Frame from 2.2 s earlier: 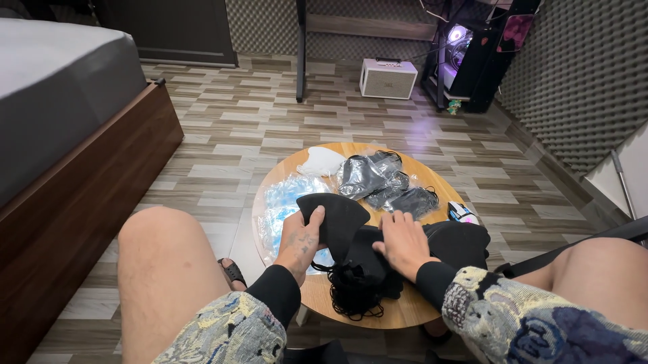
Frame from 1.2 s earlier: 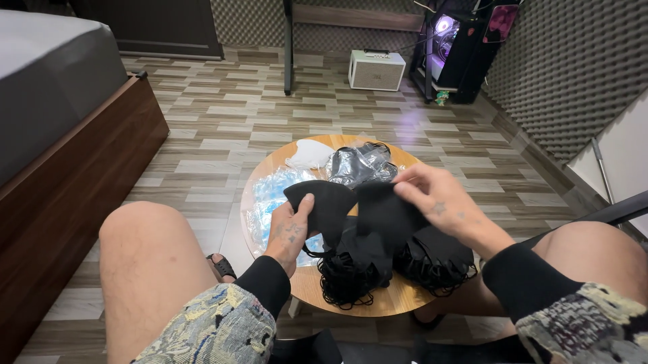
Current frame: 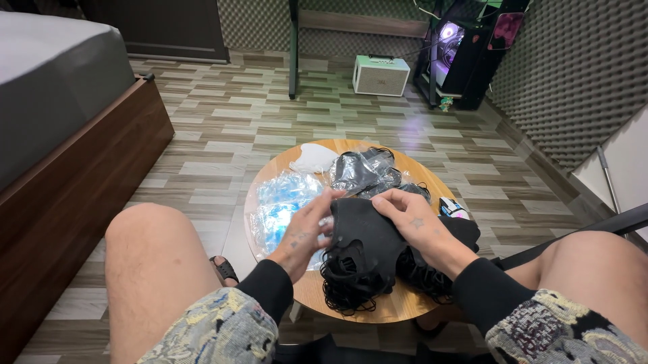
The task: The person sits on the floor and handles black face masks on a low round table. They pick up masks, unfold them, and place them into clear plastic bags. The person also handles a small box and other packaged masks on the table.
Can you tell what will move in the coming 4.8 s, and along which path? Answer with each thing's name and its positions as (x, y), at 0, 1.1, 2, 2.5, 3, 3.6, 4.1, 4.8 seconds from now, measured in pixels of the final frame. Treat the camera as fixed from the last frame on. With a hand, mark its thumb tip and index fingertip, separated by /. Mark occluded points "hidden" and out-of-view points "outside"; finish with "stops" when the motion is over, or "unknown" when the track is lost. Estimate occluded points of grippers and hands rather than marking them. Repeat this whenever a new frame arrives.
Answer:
stack of black face masks: (358, 231) (339, 220) (333, 212) (330, 210) (326, 206) (350, 230) stops
black face mask: hidden hidden (368, 244) (371, 235) (407, 223) (360, 229) (361, 232) hidden
left hand: (335, 188)/(347, 195) (341, 209)/(337, 223) (330, 203)/(327, 210) (327, 199)/(326, 207) (323, 195)/(323, 203) (365, 221)/(365, 233) (355, 206)/(365, 234) (333, 190)/(340, 197)
right hand: (374, 201)/(368, 206) (363, 190)/(361, 199) (369, 230)/(374, 225) (375, 210)/(369, 207) (401, 200)/(401, 198) (360, 210)/(372, 208) (361, 208)/(365, 202) (364, 206)/(353, 212)

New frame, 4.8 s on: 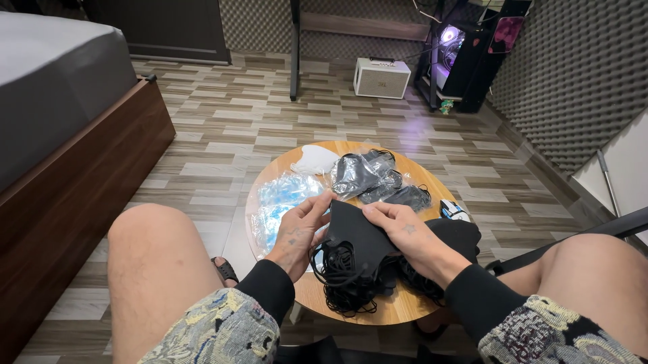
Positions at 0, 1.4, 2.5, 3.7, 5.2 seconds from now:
stack of black face masks: (354, 236) (336, 218) (328, 213) (349, 234) (322, 216)
black face mask: hidden hidden (408, 215) (353, 233) hidden
left hand: (333, 192)/(340, 199) (335, 206)/(335, 214) (323, 199)/(326, 209) (340, 199)/(340, 215) (320, 204)/(318, 215)
right hand: (364, 208)/(353, 214) (365, 248)/(378, 230) (421, 196)/(414, 195) (358, 207)/(354, 205) (359, 230)/(361, 218)

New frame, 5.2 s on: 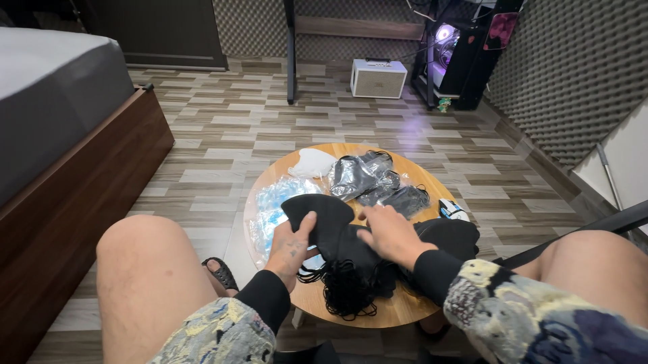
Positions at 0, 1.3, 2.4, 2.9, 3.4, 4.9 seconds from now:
stack of black face masks: (321, 218) (326, 215) (342, 225) (346, 229) (355, 231) (326, 216)
black face mask: (358, 249) (390, 212) (354, 227) (351, 229) hidden hidden
left hand: (318, 207)/(318, 217) (324, 206)/(321, 211) (350, 218)/(355, 233) (339, 199)/(347, 215) (318, 192)/(324, 192) (322, 210)/(326, 222)
right hand: (360, 232)/(361, 219) (401, 195)/(396, 188) (365, 208)/(371, 208) (358, 206)/(364, 204) (368, 202)/(358, 208) (360, 249)/(363, 234)

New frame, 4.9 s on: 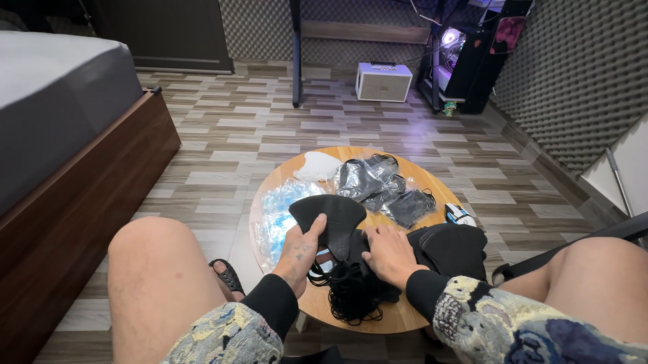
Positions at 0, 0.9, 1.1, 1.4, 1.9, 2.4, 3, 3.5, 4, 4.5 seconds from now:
stack of black face masks: (330, 219) (333, 220) (331, 219) (329, 215) (335, 218) (343, 227) (352, 231) (356, 235) stops
black face mask: (362, 252) (368, 245) (370, 240) (387, 226) (390, 268) (357, 230) (357, 231) hidden hidden hidden
left hand: (327, 213)/(330, 225) (330, 211)/(329, 222) (328, 211)/(328, 221) (325, 208)/(328, 220) (334, 211)/(338, 223) (355, 220)/(357, 239) (349, 207)/(355, 226) (324, 199)/(334, 199) (323, 198)/(331, 200) (353, 214)/(352, 222)
right hand: (364, 252)/(367, 237) (375, 227)/(380, 225) (376, 217)/(373, 216) (401, 202)/(398, 200) (379, 240)/(382, 242) (369, 210)/(375, 208) (367, 207)/(371, 206) (374, 212)/(361, 218) (368, 214)/(353, 217) (364, 209)/(356, 213)

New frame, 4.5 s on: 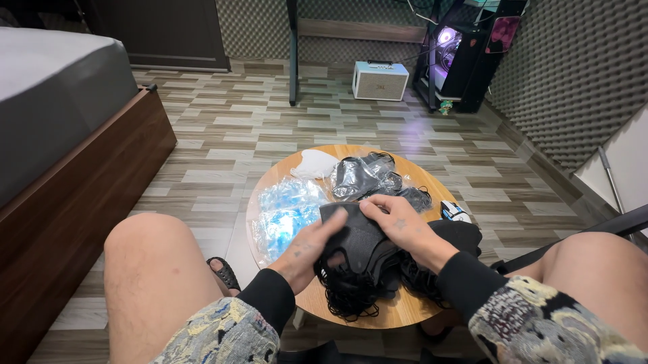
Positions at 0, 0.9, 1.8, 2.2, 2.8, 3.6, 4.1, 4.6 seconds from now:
stack of black face masks: (352, 233) (334, 221) (328, 214) (334, 215) (346, 226) stops
black face mask: hidden (365, 250) (379, 220) (378, 267) (355, 227) (355, 225) hidden hidden
left hand: (349, 209)/(348, 217) (328, 215)/(323, 217) (323, 210)/(319, 213) (329, 211)/(324, 214) (339, 196)/(352, 215) (329, 188)/(338, 196) (316, 191)/(326, 194) (310, 185)/(325, 186)
right hand: (360, 205)/(352, 209) (368, 251)/(375, 230) (393, 196)/(390, 195) (381, 238)/(379, 240) (360, 204)/(363, 202) (364, 200)/(356, 204) (363, 201)/(350, 209) (360, 199)/(345, 202)

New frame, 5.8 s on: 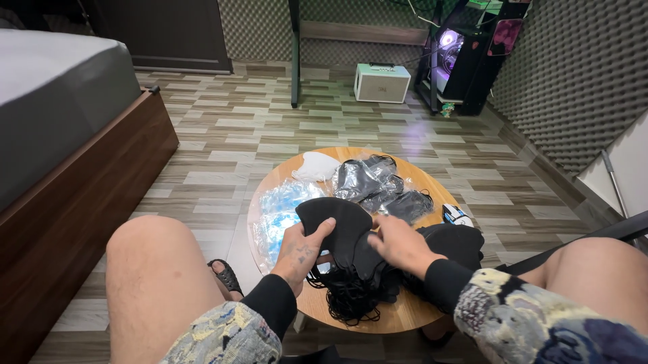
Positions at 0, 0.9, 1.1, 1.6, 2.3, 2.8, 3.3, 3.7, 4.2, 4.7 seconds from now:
stack of black face masks: (337, 222) (333, 223) (331, 222) (330, 215) (340, 229) (348, 236) (349, 234) (345, 232) (349, 230) (324, 216)
black face mask: (369, 254) (368, 249) (371, 245) (405, 249) (352, 232) (353, 237) hidden hidden hidden hidden
left hand: (338, 216)/(332, 225) (337, 217)/(331, 223) (336, 216)/(331, 223) (333, 209)/(328, 217) (352, 222)/(348, 236) (353, 213)/(353, 233) (319, 197)/(328, 196) (310, 195)/(324, 197) (333, 197)/(341, 215) (323, 211)/(321, 221)
right hand: (370, 237)/(373, 228) (371, 232)/(379, 231) (374, 224)/(377, 224) (412, 224)/(412, 221) (366, 214)/(373, 214) (362, 212)/(371, 211) (366, 209)/(362, 220) (362, 209)/(351, 220) (365, 202)/(356, 209) (362, 242)/(366, 232)

